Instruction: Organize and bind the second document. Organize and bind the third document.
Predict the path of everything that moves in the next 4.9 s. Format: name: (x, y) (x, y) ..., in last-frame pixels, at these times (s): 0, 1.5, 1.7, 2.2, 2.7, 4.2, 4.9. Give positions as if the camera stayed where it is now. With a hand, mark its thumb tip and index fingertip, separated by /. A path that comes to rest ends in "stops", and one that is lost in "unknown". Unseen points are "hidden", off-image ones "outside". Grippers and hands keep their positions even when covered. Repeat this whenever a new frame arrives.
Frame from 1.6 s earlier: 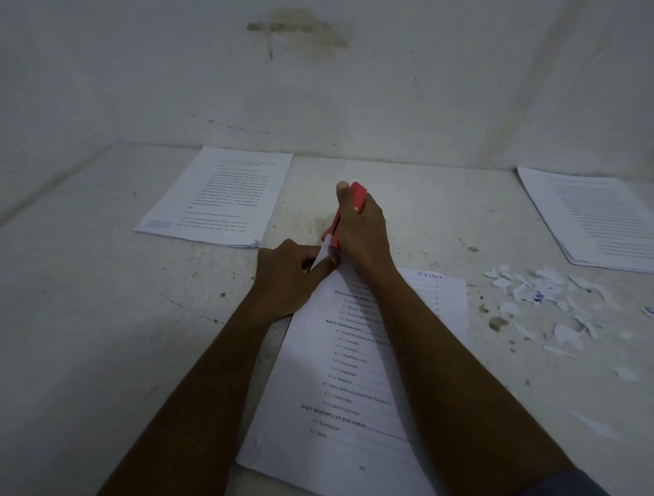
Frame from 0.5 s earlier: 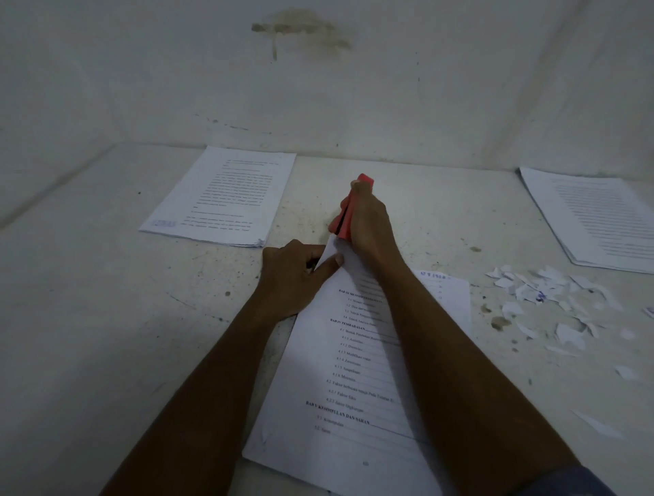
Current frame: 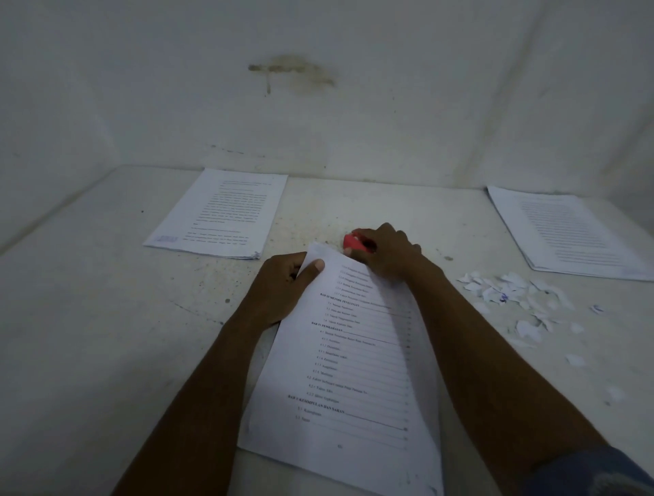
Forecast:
red stapler: (355, 243) (367, 269) (360, 282) (360, 283) (368, 283) stops
document with table of contents page: (349, 363) (411, 206) (404, 213) stops
stamped document with text paragraphs: (223, 212) (223, 212) (223, 212) (223, 212) (223, 212) (234, 200) (196, 159)
left hand: (320, 261)/(321, 272) (363, 283)/(358, 252) (354, 296)/(352, 265) (352, 293)/(349, 263) (218, 217)/(193, 213) (194, 189)/(192, 213) (169, 153)/(161, 140)
right hand: (346, 249)/(355, 235) (449, 211)/(456, 208) (439, 216)/(449, 210) (382, 215)/(381, 213) (263, 239)/(268, 225) (250, 253)/(256, 233) (269, 221)/(268, 225)

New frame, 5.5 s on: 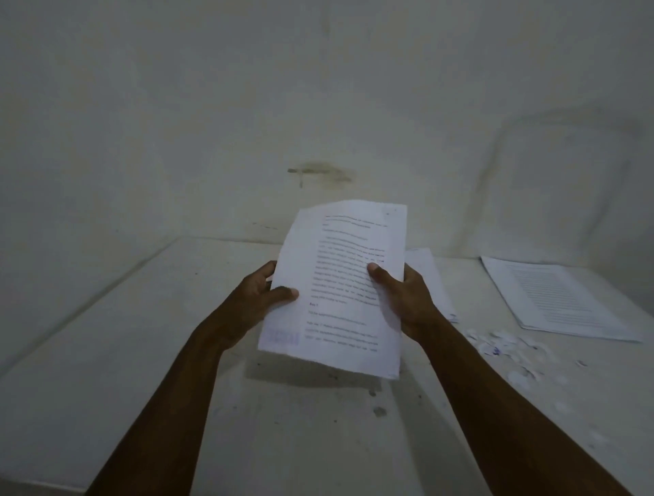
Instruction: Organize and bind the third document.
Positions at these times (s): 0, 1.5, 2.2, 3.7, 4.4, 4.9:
red stapler: hidden hidden (366, 332) (371, 272) (365, 271) (359, 274)
stamped document with text paragraphs: (337, 288) (356, 357) (284, 378) (362, 394) stops
left hand: (296, 286)/(299, 267) (303, 285)/(295, 307) (248, 312)/(243, 331) (348, 314)/(348, 321) (351, 317)/(348, 324) (352, 319)/(347, 330)
right hand: (370, 267)/(371, 266) (393, 322)/(386, 323) (354, 340)/(363, 317) (377, 257)/(368, 268) (368, 254)/(358, 278) (362, 257)/(353, 279)

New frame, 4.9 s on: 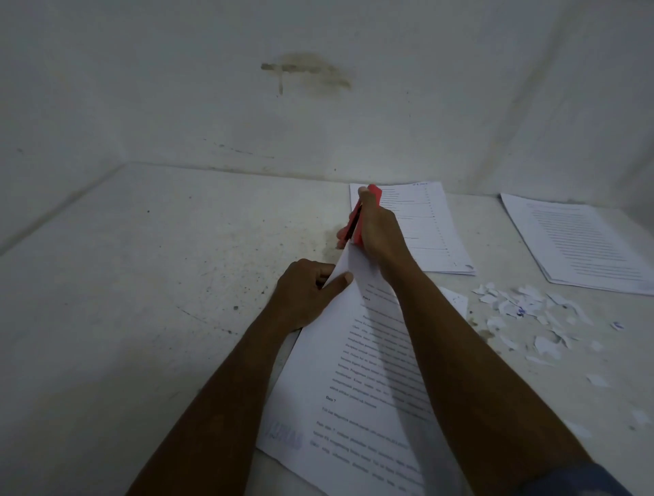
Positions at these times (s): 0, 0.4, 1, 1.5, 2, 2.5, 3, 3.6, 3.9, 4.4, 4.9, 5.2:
red stapler: (359, 215) (405, 210) (380, 314) (373, 318) (367, 321) stops
stamped document with text paragraphs: (361, 376) (341, 357) (273, 300) (320, 276) (404, 213) (415, 206) (405, 231) (405, 233) (429, 193) (560, 230) (580, 246) (575, 247)
left hand: (349, 274)/(341, 286) (306, 255)/(309, 273) (209, 187)/(219, 208) (260, 177)/(267, 197) (351, 148)/(357, 174) (377, 202)/(361, 189) (389, 220)/(345, 213) (377, 214)/(363, 210) (395, 180)/(388, 165) (526, 211)/(512, 196) (536, 230)/(516, 226) (552, 227)/(530, 226)
right hand: (365, 193)/(351, 222) (404, 184)/(392, 208) (354, 323)/(357, 320) (430, 269)/(396, 271) (456, 231)/(454, 224) (451, 213)/(454, 210) (435, 235)/(461, 225) (436, 240)/(448, 229) (482, 222)/(472, 229) (623, 243)/(630, 235) (650, 260)/outside (641, 259)/(647, 255)

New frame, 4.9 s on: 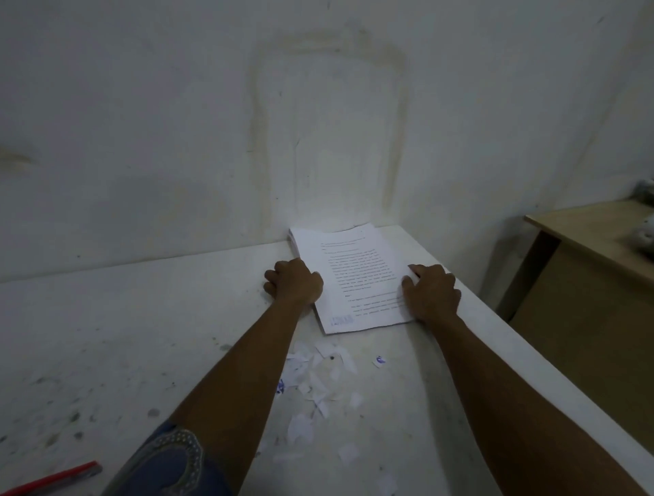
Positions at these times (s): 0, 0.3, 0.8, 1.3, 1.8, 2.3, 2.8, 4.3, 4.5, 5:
red stapler: (56, 482) (56, 482) (56, 482) (56, 482) (56, 482) (56, 482) (56, 482) (56, 482) (56, 482) outside
stamped document with text paragraphs: (356, 276) (354, 277) (351, 261) (246, 194) (111, 261) (12, 282) outside outside outside outside
document with dense text: (353, 280) (353, 280) (350, 265) (227, 198) (69, 275) outside outside outside outside hidden
left hand: (312, 271)/(299, 270) (325, 264)/(313, 266) (319, 258)/(318, 247) (149, 206)/(150, 187) outside outside outside outside outside outside
right hand: (407, 275)/(414, 264) (404, 274)/(413, 266) (405, 274)/(411, 268) (296, 204)/(303, 194) (148, 293)/(164, 277) (50, 324)/(63, 311) (3, 373)/(40, 344) outside/(8, 369) outside/(11, 364) outside

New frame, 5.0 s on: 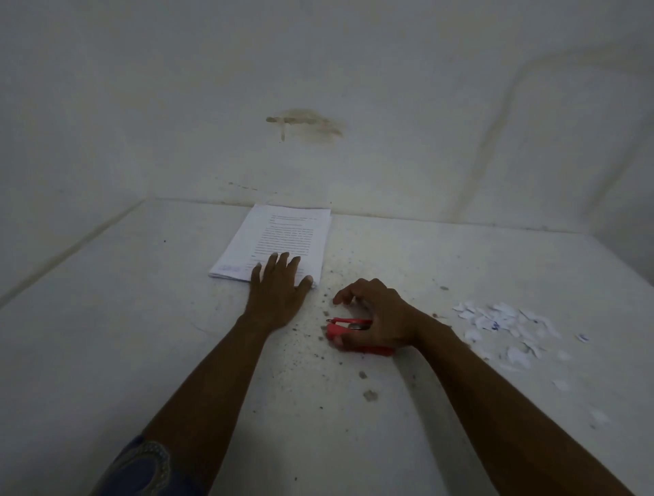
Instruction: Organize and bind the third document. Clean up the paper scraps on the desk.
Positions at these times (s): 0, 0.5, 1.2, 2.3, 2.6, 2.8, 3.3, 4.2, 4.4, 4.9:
red stapler: (358, 336) (353, 287) (350, 253) stops
left hand: (308, 276)/(296, 255) (309, 283)/(295, 263) (309, 282)/(294, 264) (570, 395)/(563, 361) (588, 412)/(571, 362) (586, 413)/(570, 365) (585, 415)/(568, 367) outside outside outside
right hand: (337, 337)/(335, 302) (341, 279)/(353, 264) (338, 237)/(361, 236) (581, 347)/(579, 343) outside/(634, 380) outside/(635, 383) (624, 393)/(626, 403) outside/(649, 388) outside outside

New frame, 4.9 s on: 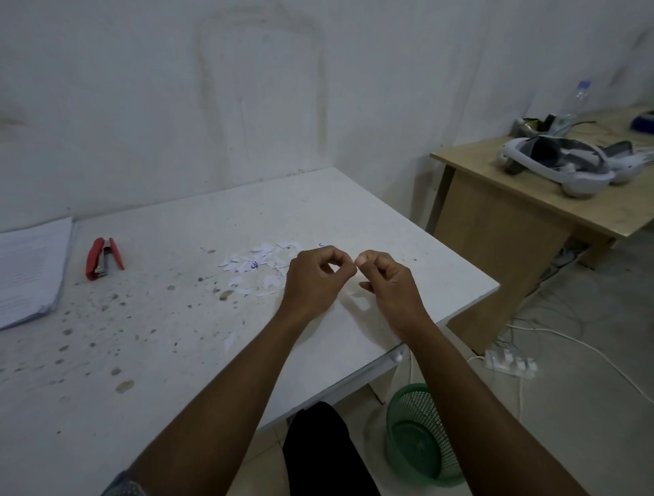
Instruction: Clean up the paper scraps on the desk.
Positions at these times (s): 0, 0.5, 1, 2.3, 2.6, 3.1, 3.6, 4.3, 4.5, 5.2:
pile of torn paper scraps: (257, 265) (257, 265) (257, 265) (257, 265) (257, 265) (274, 260) (256, 271) (265, 276) (267, 280) (290, 272)
left hand: (352, 263)/(352, 269) (407, 268)/(402, 269) (463, 307)/(462, 276) (459, 295)/(449, 274) (393, 281)/(385, 262) (264, 285)/(241, 260) (251, 278)/(247, 274) (267, 288)/(249, 258) (256, 280)/(251, 272) (260, 277)/(234, 302)
right hand: (363, 258)/(353, 265) (414, 265)/(404, 270) (483, 336)/(474, 337) (493, 295)/(485, 301) (402, 272)/(405, 273) (291, 278)/(309, 250) (262, 265)/(262, 256) (267, 278)/(272, 259) (267, 279)/(277, 272) (294, 241)/(313, 266)

